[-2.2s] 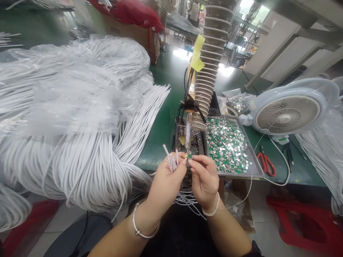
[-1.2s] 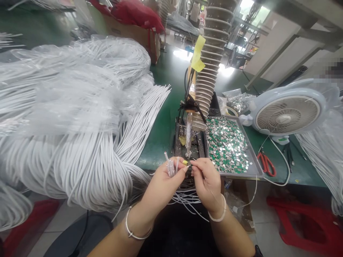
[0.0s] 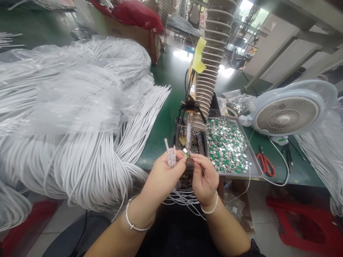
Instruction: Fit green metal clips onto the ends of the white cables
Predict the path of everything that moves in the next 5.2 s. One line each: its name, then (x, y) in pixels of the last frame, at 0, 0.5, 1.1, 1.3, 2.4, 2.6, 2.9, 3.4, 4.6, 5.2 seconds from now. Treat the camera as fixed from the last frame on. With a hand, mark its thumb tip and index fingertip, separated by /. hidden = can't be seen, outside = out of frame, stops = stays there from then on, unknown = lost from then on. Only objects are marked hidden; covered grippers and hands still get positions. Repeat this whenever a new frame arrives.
bunch of white cables: (171, 157) (171, 157) (170, 168) (167, 172) (172, 168) (172, 169) (172, 171) (172, 166) (172, 162) (171, 166)
thin solder wire: (249, 186) (251, 187) (253, 188) (261, 198) (265, 200) (257, 191) (263, 198) (254, 194) (248, 184) (252, 190)
green metal clip: (186, 153) (186, 152) (188, 162) (192, 167) (206, 191) stops
green metal clip: hidden hidden hidden hidden (202, 162) (193, 164) (192, 164) (191, 161) (191, 156) (190, 160)
left hand: (186, 158)/(183, 162) (186, 158)/(184, 161) (183, 163)/(186, 172) (179, 166)/(185, 172) (186, 165)/(184, 173) (187, 165)/(186, 173) (187, 166)/(186, 174) (187, 162)/(184, 171) (186, 159)/(184, 166) (186, 162)/(184, 168)
right hand: (197, 166)/(192, 160) (195, 164)/(190, 160) (198, 173)/(192, 168) (212, 172)/(206, 167) (205, 162)/(202, 160) (198, 164)/(196, 163) (195, 165)/(193, 167) (205, 172)/(206, 163) (196, 166)/(191, 161) (197, 166)/(190, 160)

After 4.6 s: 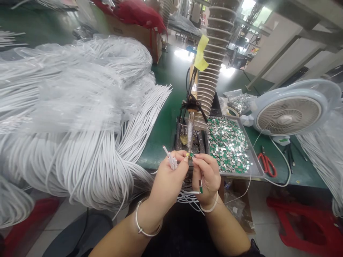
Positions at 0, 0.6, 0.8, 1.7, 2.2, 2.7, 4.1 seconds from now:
bunch of white cables: (173, 161) (172, 165) (171, 165) (173, 158) (173, 157) (172, 160) (175, 168)
thin solder wire: (249, 184) (253, 190) (254, 192) (252, 184) (253, 183) (251, 184) (271, 200)
green metal clip: (192, 155) (191, 159) (190, 164) (189, 153) (190, 152) (189, 154) (211, 231)
left hand: (187, 158)/(185, 165) (187, 161)/(185, 168) (187, 162)/(186, 169) (187, 159)/(184, 164) (188, 158)/(185, 164) (187, 159)/(184, 165) (186, 170)/(185, 171)
right hand: (196, 165)/(192, 160) (198, 165)/(191, 159) (195, 164)/(190, 162) (197, 165)/(192, 160) (197, 164)/(191, 159) (196, 165)/(191, 161) (217, 158)/(212, 155)

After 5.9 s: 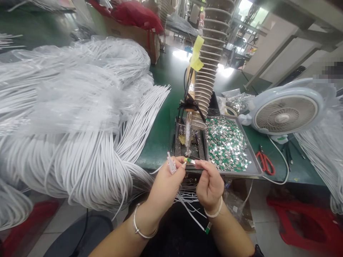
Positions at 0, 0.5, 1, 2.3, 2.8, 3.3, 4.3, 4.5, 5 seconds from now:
thin solder wire: (250, 190) (249, 184) (248, 184) (250, 186) (252, 190) (256, 189) (246, 182) (247, 182) (250, 184)
green metal clip: (190, 161) (190, 159) (190, 156) (191, 158) (189, 162) (189, 158) (187, 151) (186, 151) (187, 158)
left hand: (185, 165)/(182, 170) (186, 163)/(182, 169) (186, 162)/(182, 167) (186, 162)/(182, 168) (188, 165)/(187, 170) (186, 164)/(186, 167) (184, 158)/(185, 162) (183, 158)/(184, 162) (184, 164)/(184, 168)
right hand: (203, 173)/(200, 162) (198, 170)/(193, 165) (196, 166)/(190, 161) (200, 166)/(193, 160) (197, 166)/(190, 162) (201, 166)/(197, 162) (194, 162)/(189, 159) (194, 162)/(188, 158) (197, 168)/(191, 164)

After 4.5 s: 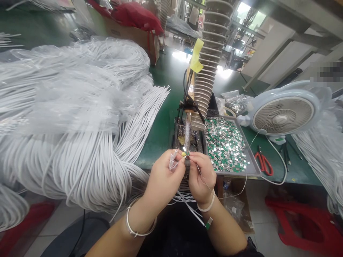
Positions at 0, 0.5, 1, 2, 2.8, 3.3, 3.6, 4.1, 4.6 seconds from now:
bunch of white cables: (173, 161) (172, 168) (167, 176) (173, 169) (181, 180) (180, 175) (175, 172) stops
thin solder wire: (245, 182) (249, 184) (274, 201) (281, 202) (254, 198) (252, 197) (259, 199) (256, 196) (257, 195)
green metal clip: (185, 151) (186, 158) (207, 171) hidden hidden hidden hidden hidden hidden
green metal clip: hidden hidden hidden (221, 148) (201, 174) (193, 177) (197, 171) (190, 165) (190, 165)
left hand: (183, 158)/(184, 162) (183, 164)/(183, 168) (178, 168)/(184, 170) (183, 172)/(182, 168) (188, 183)/(194, 190) (188, 175)/(191, 178) (186, 171)/(184, 175) stops
right hand: (193, 162)/(188, 159) (197, 169)/(191, 164) (222, 169)/(215, 161) (224, 152)/(217, 150) (209, 179)/(205, 178) (199, 180)/(193, 180) (201, 170)/(198, 173) (195, 169)/(193, 166) (196, 170)/(192, 167)

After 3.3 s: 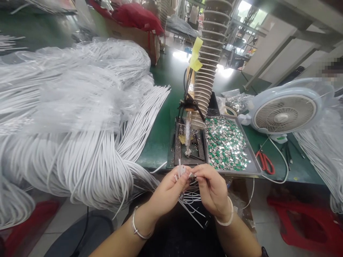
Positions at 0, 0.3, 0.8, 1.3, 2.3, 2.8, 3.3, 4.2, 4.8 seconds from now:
bunch of white cables: (181, 173) (175, 170) (174, 169) (173, 170) (172, 164) (171, 161) (171, 159) (171, 164) (172, 162)
thin solder wire: (252, 194) (260, 197) (256, 193) (257, 193) (253, 192) (250, 186) (250, 185) (256, 190) (256, 191)
green metal clip: (193, 175) (198, 169) (190, 164) (191, 164) (191, 158) (189, 154) (190, 153) (189, 160) (188, 158)
left hand: (188, 173)/(192, 176) (187, 169)/(185, 173) (186, 166)/(184, 172) (186, 168)/(183, 173) (188, 164)/(182, 168) (187, 160)/(180, 164) (187, 159)/(180, 163) (184, 161)/(183, 165) (186, 162)/(184, 166)
right hand: (200, 178)/(194, 178) (201, 168)/(198, 171) (195, 167)/(193, 164) (196, 168)/(193, 165) (199, 170)/(194, 165) (196, 166)/(190, 161) (196, 165)/(190, 159) (196, 165)/(190, 162) (200, 167)/(195, 158)

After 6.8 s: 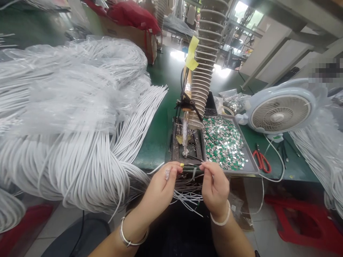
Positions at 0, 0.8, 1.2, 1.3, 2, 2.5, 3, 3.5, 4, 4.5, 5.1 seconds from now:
bunch of white cables: (167, 173) (172, 168) (171, 170) (171, 170) (173, 170) (172, 171) (172, 167) (173, 165) (172, 163) (172, 162) (170, 167)
thin solder wire: (263, 198) (278, 198) (265, 199) (261, 197) (255, 197) (256, 195) (254, 193) (248, 188) (243, 183) (243, 183) (253, 191)
green metal clip: hidden (214, 146) (205, 158) (201, 162) (189, 165) (189, 164) (187, 161) (188, 156) (187, 154) (188, 153) (188, 160)
left hand: (178, 167)/(184, 172) (182, 169)/(182, 168) (182, 164)/(183, 170) (183, 164)/(185, 170) (186, 166)/(183, 173) (185, 166)/(183, 172) (184, 163)/(181, 169) (184, 160)/(183, 162) (182, 158)/(183, 160) (184, 157)/(183, 160) (184, 162)/(182, 168)
right hand: (208, 171)/(201, 165) (217, 151)/(210, 147) (209, 159)/(204, 161) (205, 163)/(201, 165) (194, 169)/(191, 167) (195, 170)/(190, 167) (197, 177)/(198, 167) (193, 169)/(189, 163) (191, 166)/(187, 159) (191, 164)/(187, 158) (195, 166)/(189, 159)

